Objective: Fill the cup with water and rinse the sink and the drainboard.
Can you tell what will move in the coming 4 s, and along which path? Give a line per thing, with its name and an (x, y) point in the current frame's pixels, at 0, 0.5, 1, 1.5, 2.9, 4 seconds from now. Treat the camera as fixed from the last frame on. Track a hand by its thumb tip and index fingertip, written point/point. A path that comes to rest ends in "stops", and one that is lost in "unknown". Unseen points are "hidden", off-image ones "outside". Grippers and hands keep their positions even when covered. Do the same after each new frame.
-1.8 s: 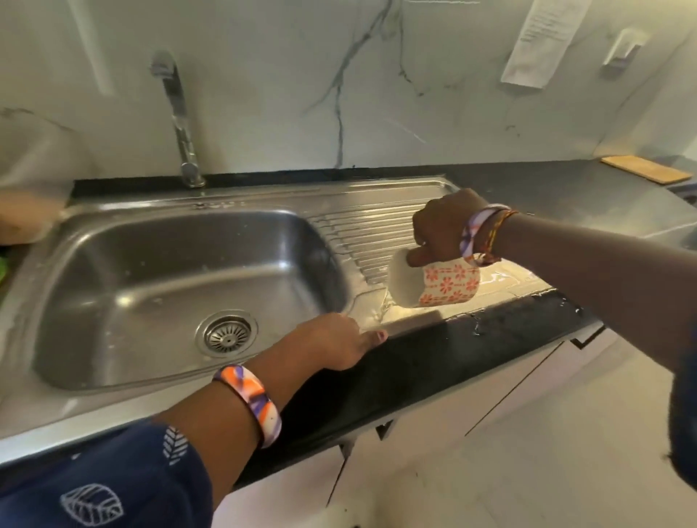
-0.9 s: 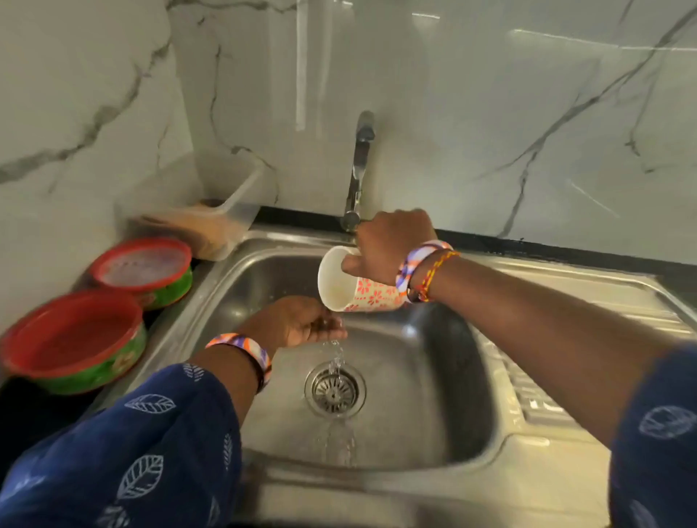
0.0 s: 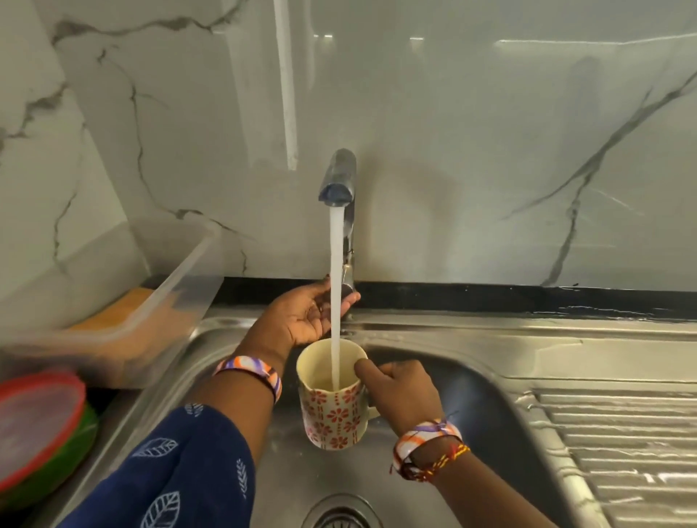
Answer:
white mug with red flowers: (333, 396) (319, 400) (318, 406) (316, 411) (334, 446) (349, 401)
left hand: (338, 280)/(350, 292) (337, 277)/(350, 290) (336, 275)/(350, 292) (336, 276)/(349, 290) (337, 278)/(352, 293) (358, 270)/(337, 282)
right hand: (354, 357)/(360, 400) (343, 358)/(345, 398) (341, 363)/(343, 401) (336, 370)/(338, 403) (358, 426)/(362, 444) (379, 345)/(376, 378)

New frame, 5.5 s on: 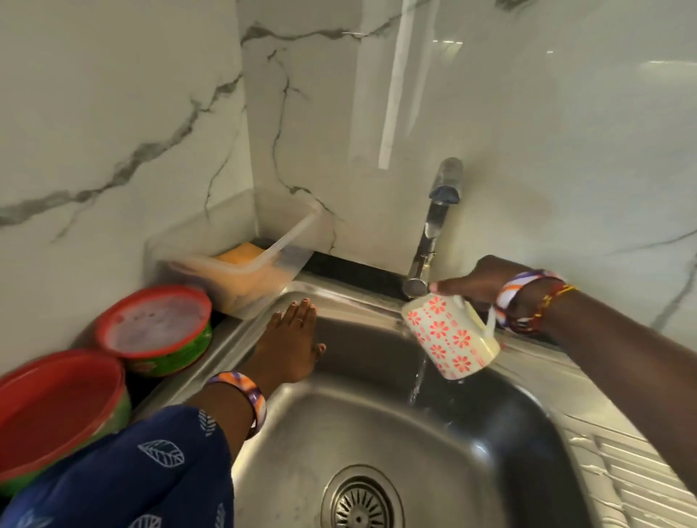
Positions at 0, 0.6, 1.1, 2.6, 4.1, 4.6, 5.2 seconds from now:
white mug with red flowers: (450, 335) (300, 323) (182, 493) hidden (340, 278) (417, 403) (413, 363)
left hand: (324, 338)/(314, 296) (257, 402)/(252, 340) outside/(169, 466) outside (249, 401)/(266, 359) (316, 373)/(322, 350) (437, 264)/(410, 276)
right hand: (427, 282)/(459, 305) (277, 274)/(299, 283) (152, 428)/(186, 437) unknown

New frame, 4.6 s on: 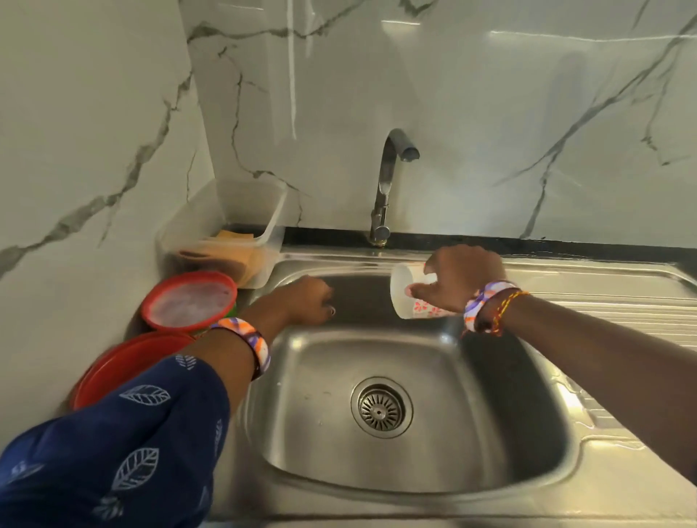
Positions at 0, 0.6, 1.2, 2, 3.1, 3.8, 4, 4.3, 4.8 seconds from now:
white mug with red flowers: (419, 292) (403, 278) (376, 289) (373, 293) (379, 299) (376, 302) (376, 303) (377, 306) (368, 298)
left hand: (335, 306)/(330, 293) (397, 210)/(377, 225) (366, 231)/(370, 236) (366, 229)/(368, 239) (366, 230)/(365, 243) (366, 230)/(370, 240) (366, 231)/(371, 239) (365, 232)/(371, 238) (363, 217)/(364, 229)
right hand: (402, 278)/(420, 272) (410, 248)/(419, 267) (387, 266)/(388, 280) (389, 273)/(391, 291) (393, 280)/(398, 296) (391, 284)/(398, 300) (389, 285)/(397, 301) (390, 287)/(398, 303) (379, 275)/(389, 291)

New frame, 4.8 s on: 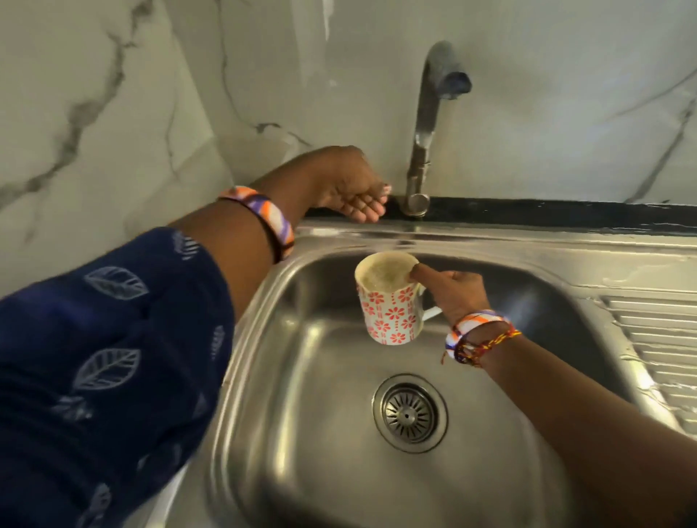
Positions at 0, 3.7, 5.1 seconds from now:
white mug with red flowers: (390, 298) (279, 434) (422, 250)
chrome tap handle: (416, 199) (416, 199) (396, 201)
left hand: (388, 186)/(387, 203) (274, 381)/(298, 372) (391, 205)/(381, 216)
right hand: (406, 267)/(419, 290) (279, 382)/(311, 379) (453, 207)/(464, 224)

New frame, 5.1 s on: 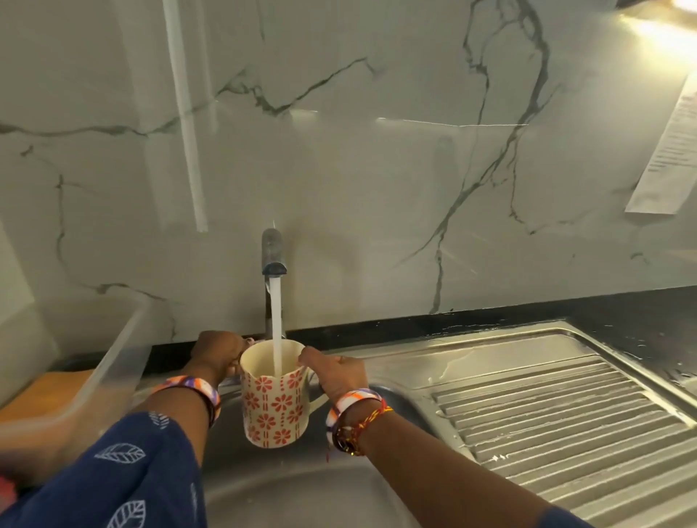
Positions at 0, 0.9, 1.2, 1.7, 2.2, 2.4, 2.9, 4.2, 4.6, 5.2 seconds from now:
white mug with red flowers: (276, 394) (261, 399) (267, 397) (271, 402) (272, 400) (266, 402) (267, 401) (474, 401) (273, 378) outside
chrome tap handle: (257, 341) (260, 341) (259, 342) (260, 341) (260, 341) (260, 341) (261, 342) (277, 334) stops
left hand: (252, 345)/(244, 358) (250, 342)/(237, 345) (245, 345)/(238, 354) (248, 344)/(245, 349) (250, 342)/(240, 354) (251, 341)/(242, 357) (250, 341)/(241, 355) (416, 391)/(426, 399) unknown
right hand: (297, 349)/(308, 362) (284, 350)/(295, 363) (288, 351)/(298, 364) (292, 356)/(301, 368) (294, 357)/(302, 369) (290, 358)/(298, 369) (291, 358)/(293, 376) (412, 368)/(438, 345) (231, 369)/(245, 325) outside

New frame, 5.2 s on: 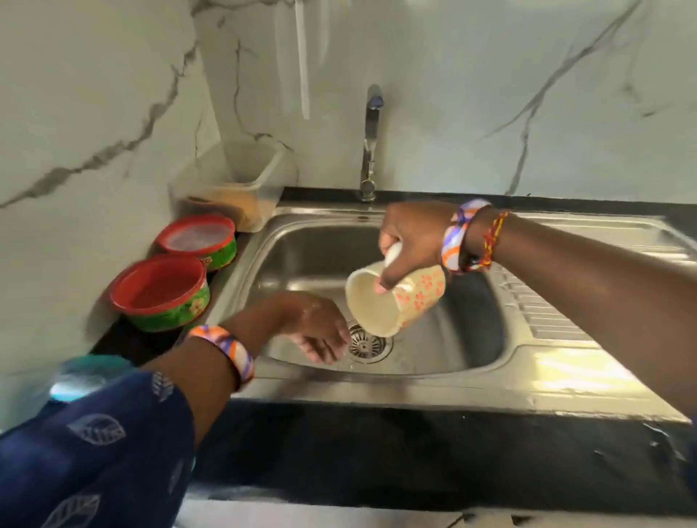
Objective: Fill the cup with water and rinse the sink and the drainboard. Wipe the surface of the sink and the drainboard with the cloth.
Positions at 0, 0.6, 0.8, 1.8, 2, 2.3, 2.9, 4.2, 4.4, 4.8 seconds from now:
white mug with red flowers: (394, 296) (505, 249) (475, 294) (311, 158) (315, 174) (311, 156) (293, 149) hidden hidden hidden
orange cloth: (231, 205) (231, 205) (231, 205) (231, 205) (231, 205) (231, 205) (248, 220) (361, 133) (373, 157) (358, 146)
left hand: (340, 349)/(351, 350) (447, 317)/(445, 313) (432, 328)/(415, 318) (322, 171)/(303, 160) (319, 176)/(299, 171) (312, 170)/(305, 162) (189, 195)/(198, 186) (339, 90)/(312, 76) (338, 83)/(321, 98) (339, 99)/(340, 96)
right hand: (382, 288)/(409, 269) (483, 276)/(494, 254) (453, 290)/(463, 270) (330, 159)/(330, 157) (332, 170)/(334, 167) (324, 169)/(331, 155) (211, 184)/(195, 191) (385, 23)/(390, 64) (397, 50)/(410, 89) (367, 34)/(374, 75)

